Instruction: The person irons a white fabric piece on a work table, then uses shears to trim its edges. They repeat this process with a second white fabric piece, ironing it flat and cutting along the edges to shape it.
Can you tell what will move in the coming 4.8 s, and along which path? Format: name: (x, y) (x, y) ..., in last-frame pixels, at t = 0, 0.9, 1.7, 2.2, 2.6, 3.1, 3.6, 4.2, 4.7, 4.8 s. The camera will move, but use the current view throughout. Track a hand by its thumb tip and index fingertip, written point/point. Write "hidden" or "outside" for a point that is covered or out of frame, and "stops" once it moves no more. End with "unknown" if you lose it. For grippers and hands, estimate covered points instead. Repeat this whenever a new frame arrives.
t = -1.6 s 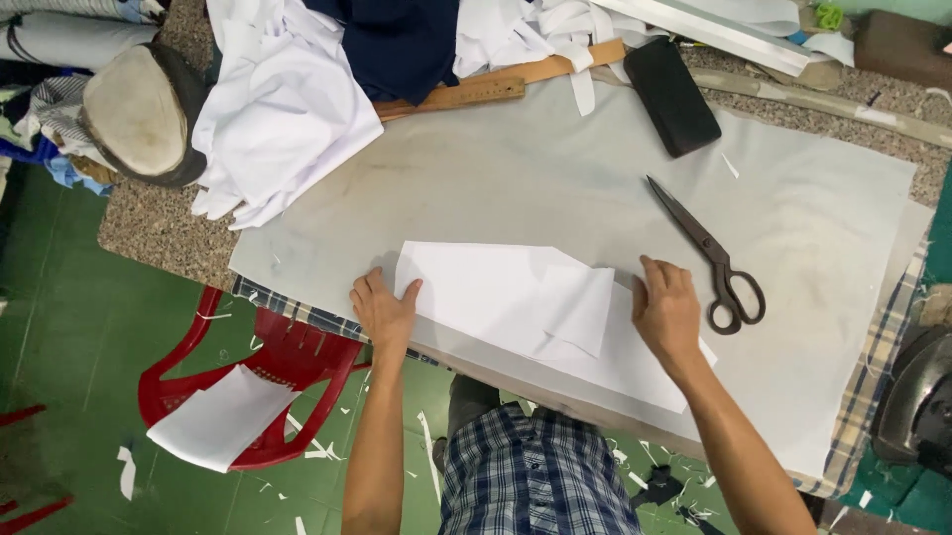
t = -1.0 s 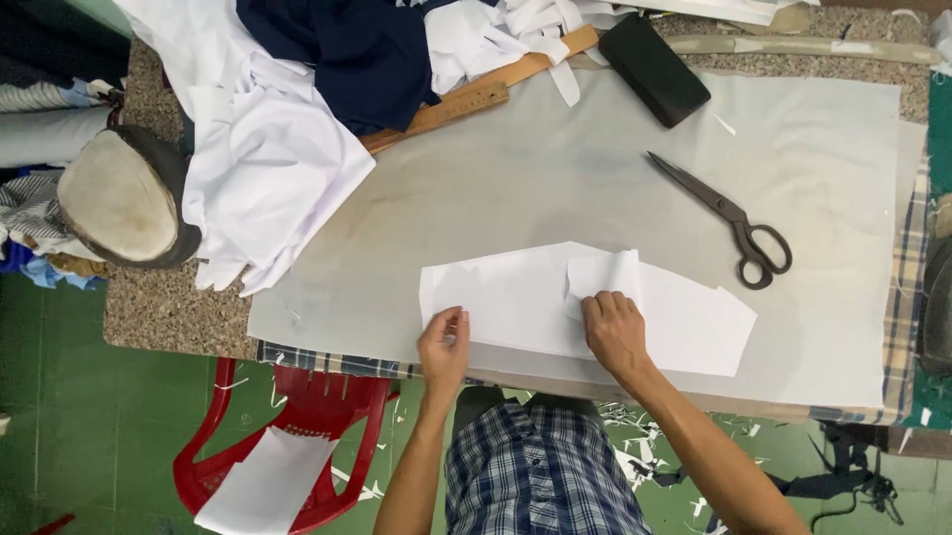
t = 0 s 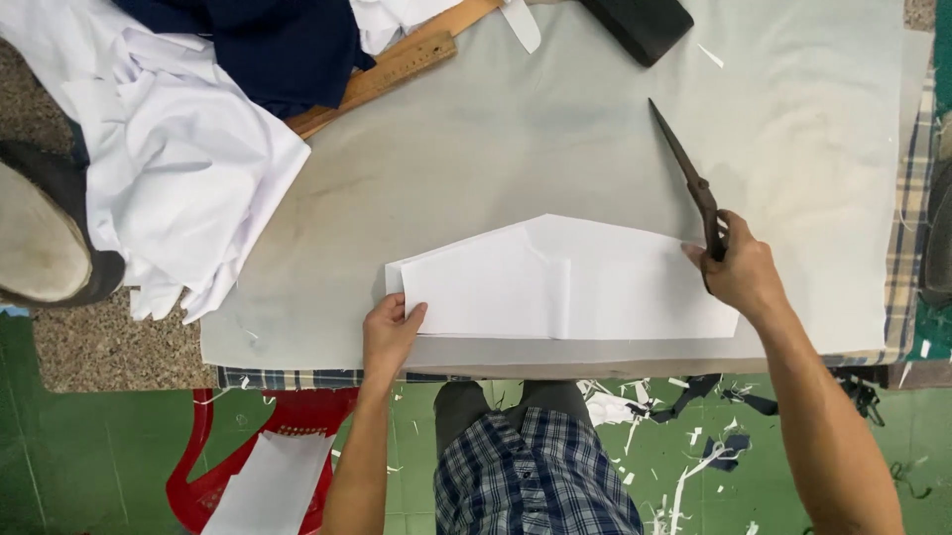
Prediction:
black tailor's shears: (702, 193) (608, 351) (498, 423) (405, 414) (394, 397) (398, 390) (406, 409) (407, 387) (626, 240) (648, 194)
left hand: (422, 306)/(421, 300) (465, 309)/(453, 301) (338, 305)/(329, 293) (331, 313)/(319, 298) (331, 314)/(320, 299) (333, 314)/(322, 299) (354, 323)/(345, 309) (379, 334)/(372, 319) (483, 345)/(454, 304) (505, 339)/(467, 299)
right hand: (696, 249)/(722, 214) (602, 413)/(599, 385) (515, 485)/(509, 468) (423, 477)/(413, 467) (398, 456)/(393, 441) (398, 444)/(397, 436) (412, 464)/(407, 452) (411, 439)/(412, 433) (599, 297)/(635, 281) (627, 253)/(667, 229)

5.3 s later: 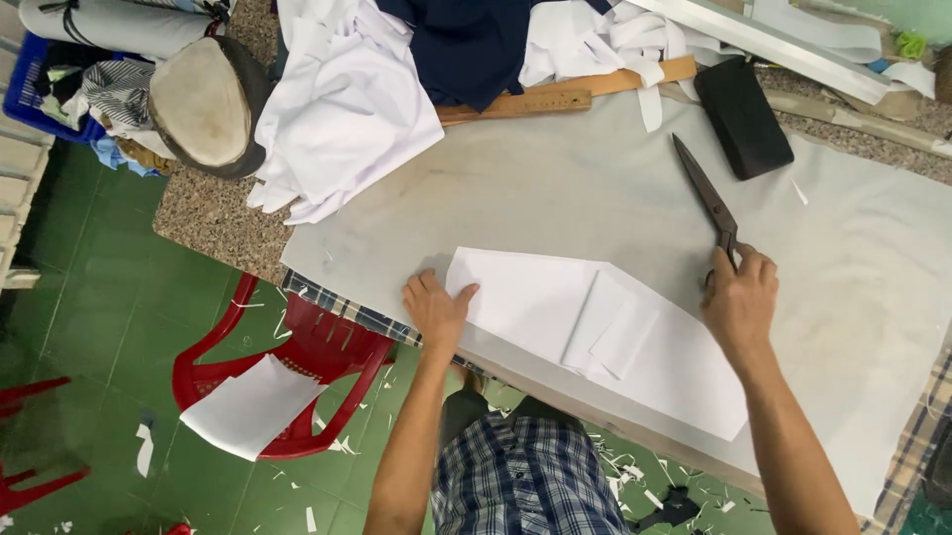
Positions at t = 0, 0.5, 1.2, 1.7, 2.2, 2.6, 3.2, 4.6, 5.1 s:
black tailor's shears: (720, 217) (698, 199) (698, 199) (698, 199) (698, 199) (698, 199) (721, 202) (736, 179) (736, 179)
long white fabric sleeve piece: (573, 320) (418, 315) (97, 460) outside (172, 470) (132, 457) (235, 403) stops
short white fabric sleeve piece: (610, 325) (485, 299) hidden hidden hidden hidden hidden hidden hidden
white shirt panels with blue writing: (350, 126) (350, 126) (350, 126) (350, 126) (350, 126) (350, 126) (350, 126) (538, 266) (551, 270)
left hand: (478, 290)/(441, 273) (306, 336)/(307, 330) (17, 508)/(23, 508) outside outside (241, 388)/(216, 383) (493, 283)/(482, 249) (538, 352)/(554, 334) (367, 276)/(374, 271)
right hand: (710, 276)/(713, 250) (466, 335)/(447, 313) (251, 379)/(240, 358) (144, 389)/(113, 382) (268, 386)/(252, 378) (343, 377)/(331, 365) (707, 242)/(732, 220) (644, 324)/(666, 308) (442, 320)/(444, 317)

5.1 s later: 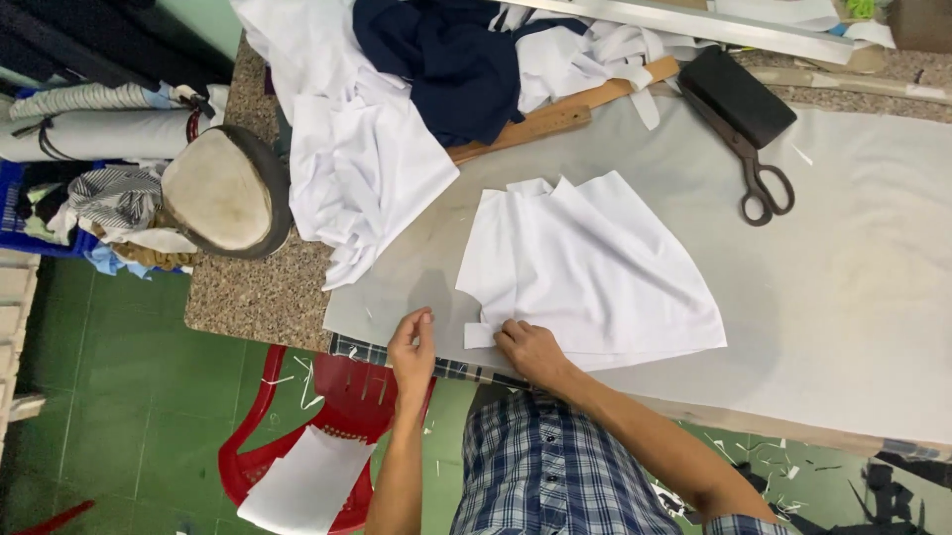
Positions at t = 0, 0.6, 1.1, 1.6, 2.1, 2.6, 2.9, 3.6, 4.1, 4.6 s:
white shirt panels with blue writing: (588, 275) (640, 252) (651, 261) (650, 263) (619, 263) (333, 134) (373, 140) (379, 181) stops
white shirt back panel: hidden hidden hidden hidden outside (730, 271) (547, 300) (529, 300) (555, 398) (552, 483)
left hand: (424, 317)/(428, 311) (503, 305)/(509, 299) (513, 283)/(512, 277) (517, 313)/(518, 302) (666, 304)/(680, 282) (298, 211)/(253, 187) (365, 199)/(349, 186) (536, 345)/(507, 316) (571, 399)/(580, 371) (480, 461)/(485, 458)
right hand: (501, 345)/(501, 342) (799, 289)/(780, 287) (640, 348)/(637, 347) (621, 307)/(618, 305) outside (772, 303)/(792, 289) (518, 372)/(515, 355) (621, 226)/(618, 210) (629, 454)/(618, 434) (664, 496)/(652, 489)

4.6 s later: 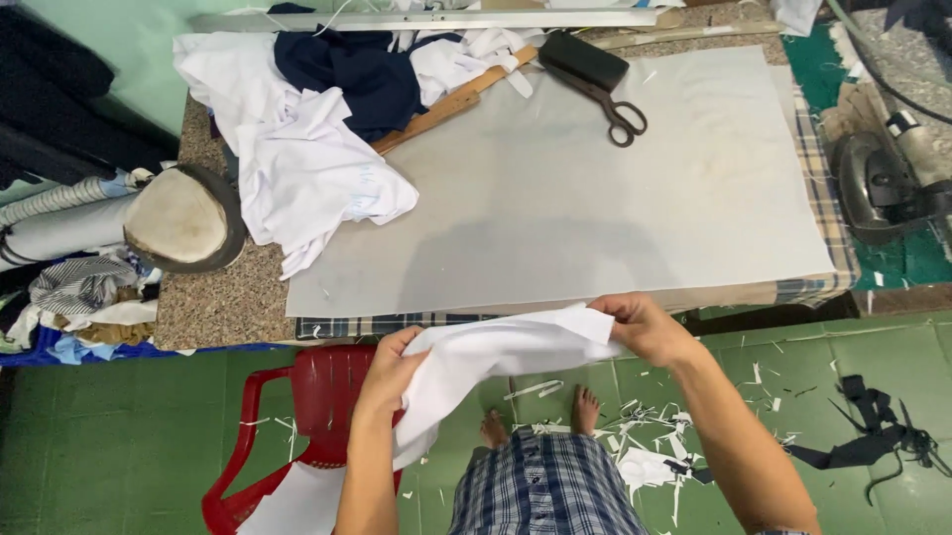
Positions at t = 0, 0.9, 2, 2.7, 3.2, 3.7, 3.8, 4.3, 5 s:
steam iron with hose: (881, 186) (881, 186) (881, 186) (881, 186) (881, 186) (879, 186) (878, 181) (679, 259) (429, 276)
white shirt back panel: (498, 349) (600, 325) (576, 200) (572, 233) (568, 244) stops
left hand: (435, 350)/(439, 346) (511, 325)/(513, 328) (512, 203)/(494, 175) (535, 270)/(518, 246) (586, 287)/(565, 251) (791, 279)/(768, 249) (760, 269)/(735, 238) (459, 277)/(432, 262) (357, 362)/(320, 366)
right hand: (588, 328)/(578, 327) (680, 282)/(668, 297) (639, 230)/(654, 197) (665, 274)/(678, 243) (850, 199)/(897, 166) (900, 144)/(907, 144) (894, 143)/(902, 149) (661, 260)/(659, 235) (388, 288)/(401, 263)

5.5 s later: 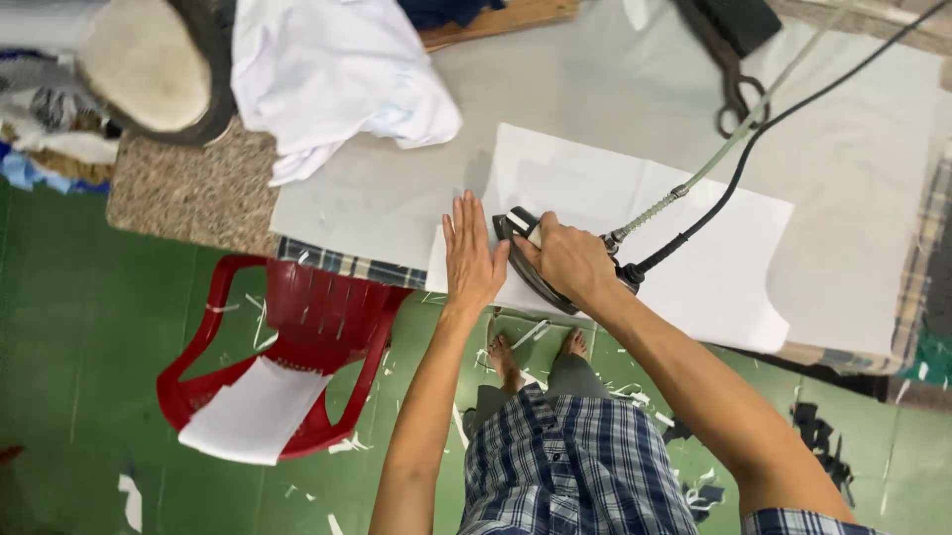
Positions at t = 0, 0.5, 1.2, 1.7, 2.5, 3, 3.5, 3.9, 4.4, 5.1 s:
black rectangular weight block: (736, 21) (736, 21) (736, 21) outside (780, 13) (702, 302) (713, 299) stops
steam iron with hose: (550, 262) (713, 286) (742, 269) (782, 227) (791, 217) (793, 216) (758, 186) (711, 171) (688, 159) (618, 147)
left hand: (505, 241)/(477, 201) (548, 233)/(526, 194) (634, 231)/(624, 189) (704, 52)/(736, 21) (751, 56)/outside (716, 329)/(735, 289) (585, 194)/(565, 166) (549, 164)/(526, 137) (541, 161)/(525, 134) (530, 161)/(505, 124)
right hand: (517, 245)/(548, 243) (700, 258)/(722, 265) (727, 244)/(744, 245) (779, 199)/(801, 210) (792, 186)/(809, 200) (776, 201)/(799, 193) (753, 184)/(749, 166) (699, 168)/(694, 145) (675, 165)/(671, 139) (602, 151)/(620, 132)

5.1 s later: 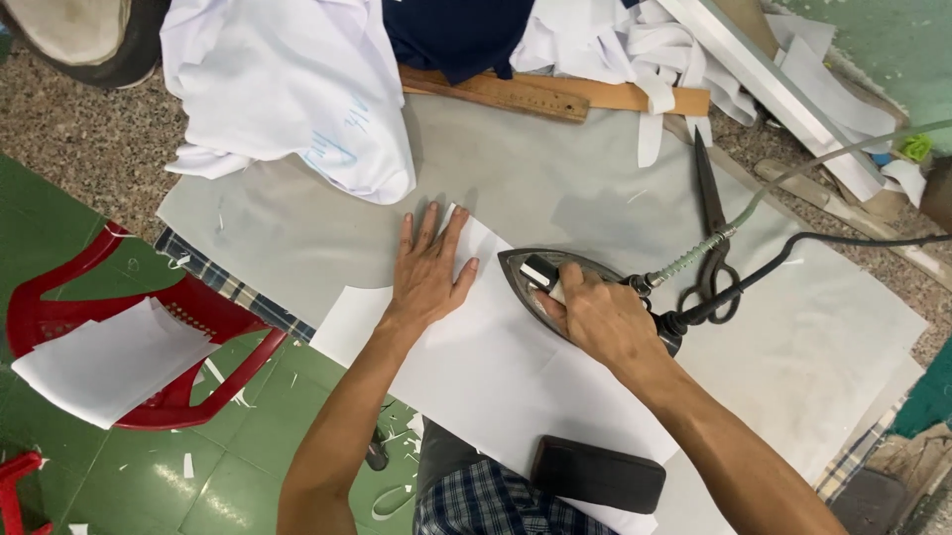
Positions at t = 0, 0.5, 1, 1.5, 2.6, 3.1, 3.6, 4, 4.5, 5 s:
black rectangular weight block: (598, 474) (598, 474) (598, 474) (598, 474) (602, 475) (491, 392) (338, 337) (378, 341) stops
steam iron with hose: (565, 293) (492, 243) (490, 251) (505, 271) (602, 369) (666, 455) (472, 364) (432, 263) (411, 215) (426, 219)
left hand: (474, 260)/(463, 209) (373, 190)/(350, 145) (375, 288)/(338, 254) (372, 289)/(327, 256) (593, 513)/(624, 480) (487, 426)/(496, 396) (349, 370)/(345, 341) (375, 360)/(398, 344) (391, 358)/(400, 323) (395, 360)/(406, 327)
right hand: (543, 298)/(572, 281) (470, 242)/(505, 231) (466, 241)/(500, 226) (478, 263)/(511, 245) (579, 346)/(608, 349) (640, 457)/(661, 427) (431, 377)/(461, 352) (407, 286)/(434, 254) (385, 234)/(414, 206) (378, 227)/(412, 204)

